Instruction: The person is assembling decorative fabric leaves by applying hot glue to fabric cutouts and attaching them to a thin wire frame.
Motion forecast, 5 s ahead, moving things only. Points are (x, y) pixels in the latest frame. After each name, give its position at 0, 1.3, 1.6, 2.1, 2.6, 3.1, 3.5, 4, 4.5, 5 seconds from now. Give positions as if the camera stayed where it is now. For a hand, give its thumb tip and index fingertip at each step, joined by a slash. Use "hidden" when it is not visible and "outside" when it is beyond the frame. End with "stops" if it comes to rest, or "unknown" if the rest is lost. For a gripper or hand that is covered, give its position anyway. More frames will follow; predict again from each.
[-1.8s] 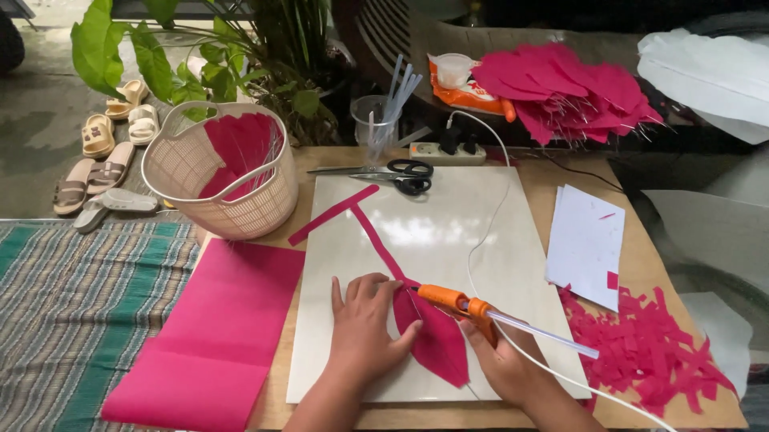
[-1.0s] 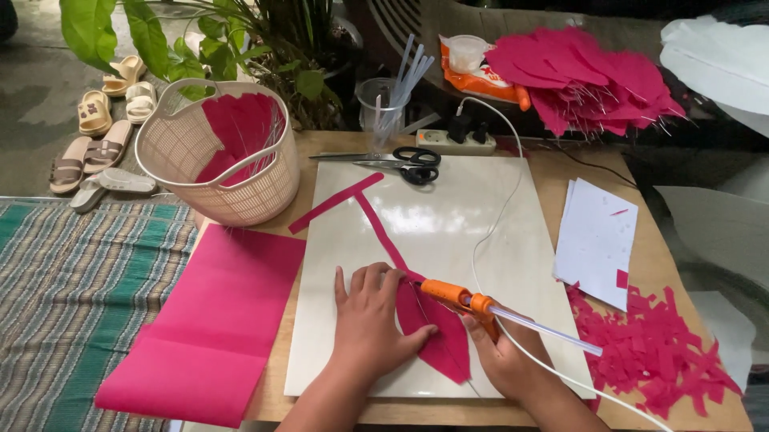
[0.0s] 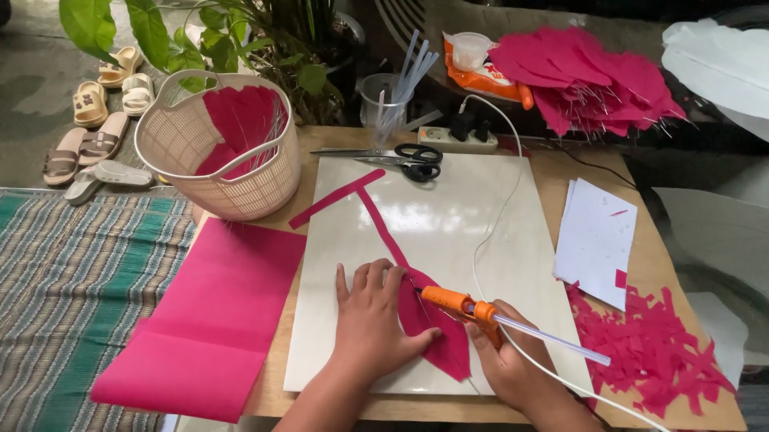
orange hot glue gun: (467, 306) (473, 311) (471, 316) (481, 319) (478, 325) (487, 326) (480, 330) (489, 329) (483, 333) (495, 349)
right hand: (471, 326)/(475, 326) (479, 327)/(485, 335) (476, 332)/(481, 337) (487, 335)/(491, 340) (482, 340)/(488, 343) (493, 342)/(497, 341) (486, 345)/(491, 344) (493, 344)/(501, 346) (495, 346)/(508, 348) (512, 374)/(507, 327)

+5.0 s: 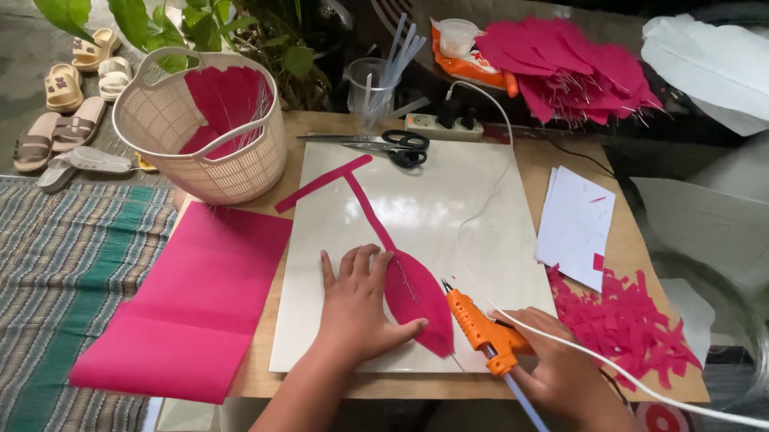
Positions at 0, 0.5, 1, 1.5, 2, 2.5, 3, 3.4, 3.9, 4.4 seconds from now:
orange hot glue gun: (483, 332) (576, 291) (584, 274) stops
narrow pink fabric strip: (371, 215) (371, 215) (371, 215) (371, 215) (373, 215) (398, 240) (418, 271) (426, 291) (431, 295) (435, 306)
left hand: (425, 326)/(385, 255) (391, 298)/(384, 258) (387, 297)/(377, 270) (391, 296)/(387, 273) (389, 297)/(383, 268) (392, 296)/(386, 269) (394, 288)/(385, 266) (392, 289)/(393, 256) stops
right hand: (498, 357)/(494, 313) (611, 318)/(594, 276) (612, 315)/(622, 260) (427, 280)/(412, 279) (383, 230)/(387, 232) (403, 253)/(403, 213) (431, 292)/(421, 279) (440, 309)/(430, 299) (437, 316)/(452, 286) (449, 334)/(439, 307)

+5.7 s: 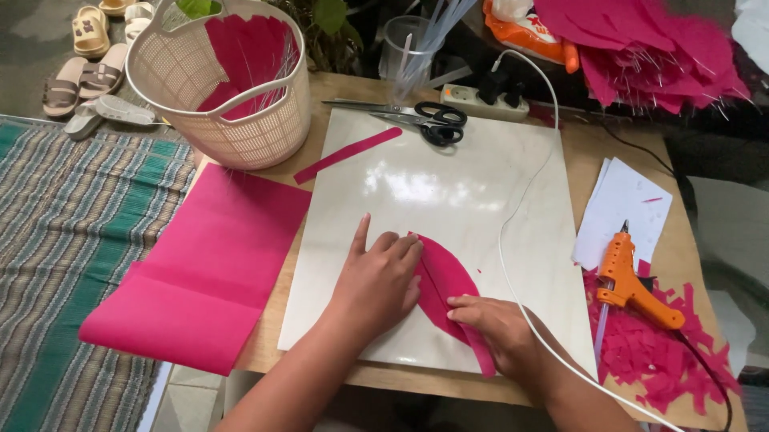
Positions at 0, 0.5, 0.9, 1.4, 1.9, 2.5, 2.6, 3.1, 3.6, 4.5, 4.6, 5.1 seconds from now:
left hand: (411, 279)/(413, 243) (440, 293)/(414, 247) (441, 294)/(414, 246) (441, 295)/(413, 245) (439, 296)/(413, 248) (444, 301)/(415, 246) (451, 302)/(414, 249) (440, 300)/(417, 246) stops
right hand: (463, 330)/(454, 317) (462, 336)/(456, 319) (464, 335)/(459, 320) (496, 359)/(460, 320) (439, 344)/(439, 278) (419, 311)/(424, 252) (430, 303)/(422, 254) (425, 325)/(437, 293) (519, 268)/(452, 262) (525, 273)/(531, 261) (527, 285)/(530, 281) (481, 355)/(470, 327)

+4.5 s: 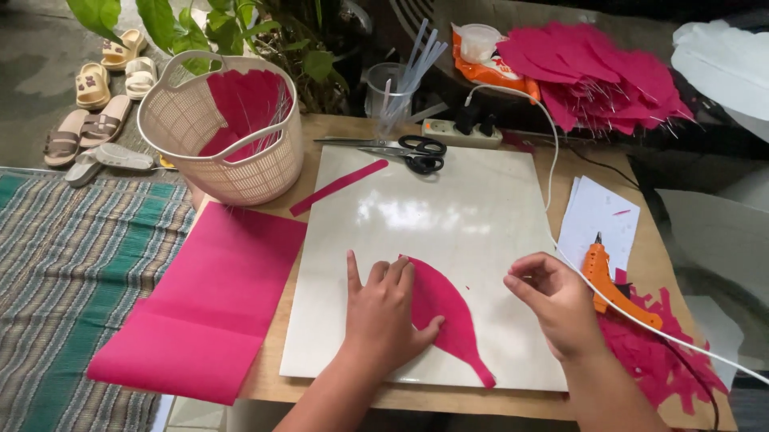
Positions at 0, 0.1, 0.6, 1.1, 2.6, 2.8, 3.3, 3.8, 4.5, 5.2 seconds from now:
orange hot glue gun: (603, 288) (603, 288) (603, 288) (603, 288) (593, 284) (592, 284) (609, 276) (669, 305) (526, 345) (503, 335)
narrow pink fabric strip: (448, 322) (449, 322) (447, 319) (442, 302) (419, 278) (418, 277) (414, 279) (415, 274) stops
left hand: (439, 320)/(406, 265) (439, 321)/(406, 264) (436, 316)/(408, 262) (435, 311)/(422, 282) (435, 318)/(435, 305) (434, 319)/(433, 304) (429, 316)/(434, 297) (434, 317)/(433, 297) (444, 332)/(432, 290) (443, 338)/(431, 288)
right hand: (509, 283)/(513, 271) (511, 294)/(514, 290) (473, 363)/(462, 337) (459, 311)/(458, 311) (618, 313)/(617, 267) (610, 310)/(614, 276) (638, 311)/(638, 268) (653, 331)/(669, 296) (536, 373)/(518, 346) (510, 359)/(504, 340)

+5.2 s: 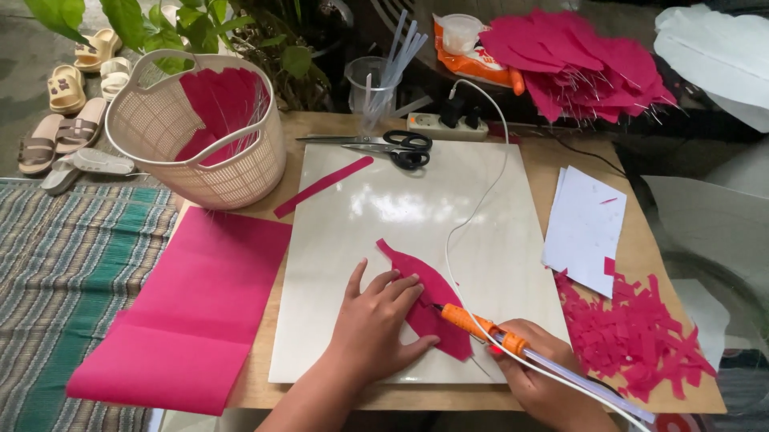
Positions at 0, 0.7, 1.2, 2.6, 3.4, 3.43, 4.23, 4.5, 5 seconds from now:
orange hot glue gun: (493, 332) (492, 335) (491, 344) (507, 357) (515, 359) (516, 359) (530, 367) (529, 368) (531, 375)
right hand: (500, 356)/(494, 337) (499, 350)/(493, 346) (502, 364)/(496, 359) (516, 383)/(508, 372) (532, 385)/(526, 381) (532, 386)/(526, 381) (535, 388)/(536, 387) (536, 392)/(538, 388) (536, 393)/(539, 396)

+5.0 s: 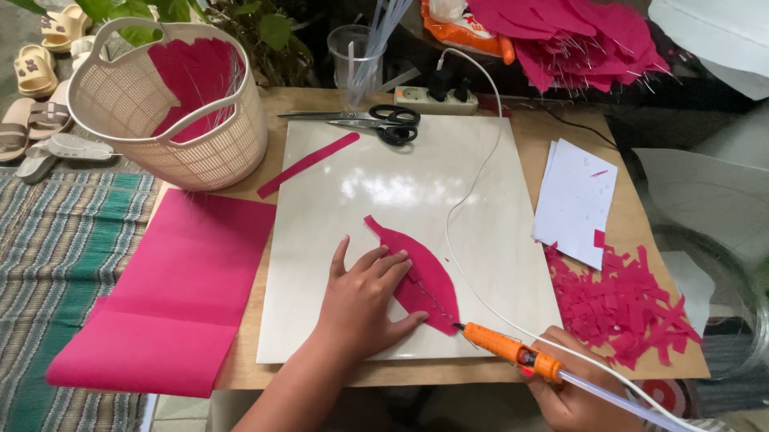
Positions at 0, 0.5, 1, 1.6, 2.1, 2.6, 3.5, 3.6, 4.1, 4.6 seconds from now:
orange hot glue gun: (520, 354) (524, 356) (523, 356) (519, 354) (596, 341) (595, 248) (604, 246) stops
pink fabric leaf with wire stem: (421, 282) (420, 282) (420, 281) (420, 281) (419, 283) (419, 285) (427, 273) stops
narrow pink fabric strip: (395, 250) (395, 249) (395, 250) (395, 250) (394, 252) (395, 254) (414, 238) stops
left hand: (422, 313)/(408, 263) (422, 313)/(408, 264) (421, 313)/(407, 264) (421, 312)/(407, 263) (421, 315)/(406, 264) (419, 317)/(404, 275) (432, 331)/(405, 266) (438, 334)/(408, 265) (441, 336)/(409, 262) (442, 340)/(408, 259)
right hand: (525, 372)/(528, 375) (528, 377)/(534, 377) (532, 379)/(531, 367) (540, 383)/(537, 355) (601, 373)/(604, 322) (615, 281)/(632, 227) (469, 381)/(455, 354) (469, 380)/(455, 353) (469, 382)/(449, 349) (444, 264)/(434, 241)

